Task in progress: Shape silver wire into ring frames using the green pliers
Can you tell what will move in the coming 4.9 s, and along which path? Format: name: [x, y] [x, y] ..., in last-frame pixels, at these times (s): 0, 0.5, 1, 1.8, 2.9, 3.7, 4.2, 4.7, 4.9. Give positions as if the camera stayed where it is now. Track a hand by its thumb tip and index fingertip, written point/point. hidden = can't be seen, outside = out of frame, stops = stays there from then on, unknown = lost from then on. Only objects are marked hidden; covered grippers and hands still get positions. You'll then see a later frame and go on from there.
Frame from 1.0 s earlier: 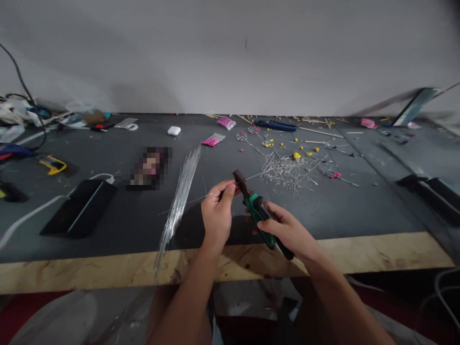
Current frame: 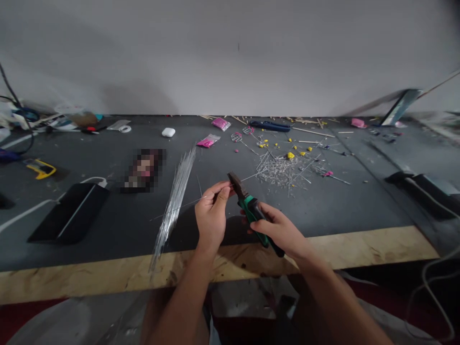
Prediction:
green-handled pliers: [251, 209] [250, 209] [252, 207] [250, 208] [249, 212] [249, 211] [291, 192] [294, 188] [294, 188]
long silver wire: [227, 187] [227, 186] [227, 187] [226, 188] [225, 191] [216, 190] [211, 193] [213, 205] [216, 208]
left hand: [227, 190]/[228, 184] [226, 190]/[228, 185] [227, 190]/[227, 188] [221, 189]/[222, 188] [221, 194]/[223, 193] [209, 193]/[212, 191] [198, 199]/[200, 197] [209, 207]/[211, 207] [214, 207]/[214, 207]
right hand: [251, 224]/[246, 218] [250, 223]/[247, 220] [252, 221]/[243, 211] [249, 221]/[247, 218] [245, 225]/[241, 219] [247, 222]/[244, 223] [289, 207]/[290, 210] [257, 218]/[257, 196] [250, 210]/[246, 207]

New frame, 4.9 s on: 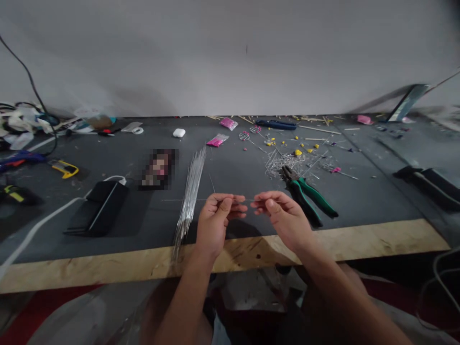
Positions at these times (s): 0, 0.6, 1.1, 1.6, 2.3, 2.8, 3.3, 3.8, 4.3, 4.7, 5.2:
long silver wire: [234, 199] [248, 194] [229, 182] [265, 194] [268, 194] [274, 205] [262, 188] [257, 184] [252, 184] [253, 184] [256, 187]
short hooked silver wire piece: [213, 187] [213, 187] [213, 187] [213, 187] [213, 187] [215, 179] [213, 174] stops
left hand: [231, 198]/[231, 199] [241, 195]/[243, 197] [241, 190]/[242, 191] [256, 205]/[263, 210] [256, 202]/[261, 205] [209, 195]/[217, 195] [241, 197]/[240, 193] [251, 192]/[250, 186] [233, 184]/[239, 185] [224, 183]/[235, 183] [223, 184]/[232, 185]
right hand: [266, 201]/[261, 199] [271, 189]/[273, 193] [269, 168]/[268, 164] [282, 169]/[276, 171] [292, 175]/[290, 175] [288, 182]/[284, 184] [287, 174]/[287, 176] [278, 173]/[278, 175] [275, 174]/[267, 176] [283, 176]/[269, 178] [294, 173]/[282, 179]

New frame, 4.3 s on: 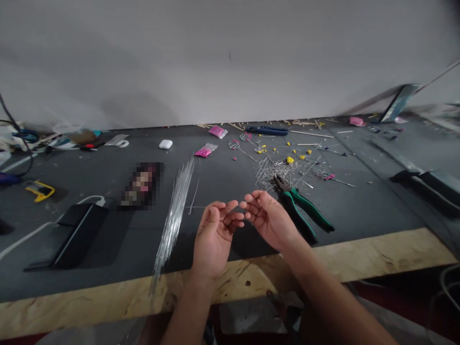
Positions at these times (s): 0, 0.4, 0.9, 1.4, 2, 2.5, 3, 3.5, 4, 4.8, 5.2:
long silver wire: [237, 205] [237, 207] [241, 210] [247, 210] [250, 227] [247, 237] [232, 216] [232, 220] [244, 227] [248, 232] [250, 259]
left hand: [215, 207]/[222, 207] [206, 206]/[218, 206] [205, 207]/[215, 209] [202, 214]/[213, 213] [211, 230]/[226, 234] [209, 236]/[225, 243] [201, 205]/[202, 203] [206, 198]/[205, 193] [207, 218]/[218, 225] [213, 221]/[219, 228] [231, 240]/[230, 248]
right hand: [262, 194]/[254, 196] [270, 196]/[255, 199] [282, 193]/[269, 200] [295, 188]/[286, 191] [290, 187]/[283, 194] [280, 194]/[276, 195] [269, 201]/[262, 203] [256, 210]/[249, 217] [270, 197]/[265, 198] [285, 200]/[280, 209] [276, 225]/[275, 238]

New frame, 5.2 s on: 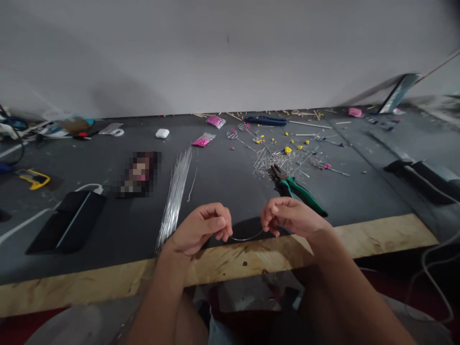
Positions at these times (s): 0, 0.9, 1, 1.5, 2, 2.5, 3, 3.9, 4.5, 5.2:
long silver wire: [246, 240] [239, 207] [241, 205] [238, 205] [241, 203] [236, 212] [237, 213] [237, 220] [239, 224] [241, 226]
left hand: [227, 222]/[226, 230] [221, 192]/[218, 187] [223, 195]/[217, 190] [222, 193]/[225, 196] [223, 190]/[226, 188] [223, 196]/[221, 186] [222, 196]/[222, 187] [227, 200]/[230, 191] [235, 204]/[239, 198] [236, 204]/[240, 205]
right hand: [271, 209]/[270, 221] [263, 184]/[264, 185] [263, 184]/[264, 186] [262, 184]/[262, 183] [260, 186]/[264, 180] [251, 193]/[251, 186] [249, 195]/[249, 187] [245, 203]/[238, 197] [244, 208]/[235, 203] [242, 208]/[238, 208]

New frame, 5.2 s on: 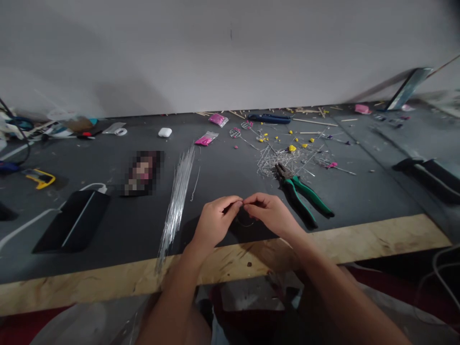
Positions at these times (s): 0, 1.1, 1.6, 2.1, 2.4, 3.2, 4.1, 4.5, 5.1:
long silver wire: [245, 225] [239, 212] [238, 210] [238, 206] [241, 206] [243, 205] [258, 211] [260, 211] [265, 209]
left hand: [240, 204]/[244, 204] [233, 206]/[237, 214] [234, 205]/[238, 211] [228, 197]/[231, 201] [234, 200]/[235, 210] [234, 200]/[238, 209] [245, 213]/[245, 226] [248, 215]/[248, 229] [252, 213]/[257, 221]
right hand: [246, 208]/[242, 207] [244, 207]/[240, 210] [243, 205]/[240, 208] [247, 206]/[242, 204] [251, 204]/[246, 201] [255, 199]/[248, 198] [248, 202]/[245, 202] [250, 201]/[252, 202] [255, 198]/[259, 201]

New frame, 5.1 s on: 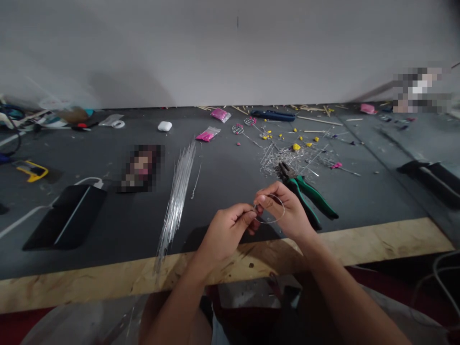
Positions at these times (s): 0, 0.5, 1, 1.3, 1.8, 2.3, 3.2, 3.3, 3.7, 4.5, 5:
long silver wire: [270, 209] [269, 211] [268, 212] [263, 204] [268, 222] [268, 217] [270, 208] [269, 211] [269, 221] [262, 214] [260, 206]
left hand: [256, 213]/[261, 221] [256, 212]/[260, 225] [255, 214]/[258, 228] [251, 209]/[256, 215] [261, 222]/[263, 230] [260, 219]/[263, 226] [260, 213]/[265, 217] [259, 215]/[265, 219] [268, 225]/[272, 238] [263, 220]/[264, 233] [250, 206]/[255, 211]
right hand: [260, 197]/[263, 201] [258, 201]/[261, 201] [256, 204]/[258, 207] [269, 185]/[256, 191] [265, 188]/[257, 206] [266, 185]/[259, 203] [266, 187]/[261, 198] [266, 191]/[262, 203] [268, 218]/[264, 218] [260, 197]/[254, 210] [274, 188]/[257, 192]

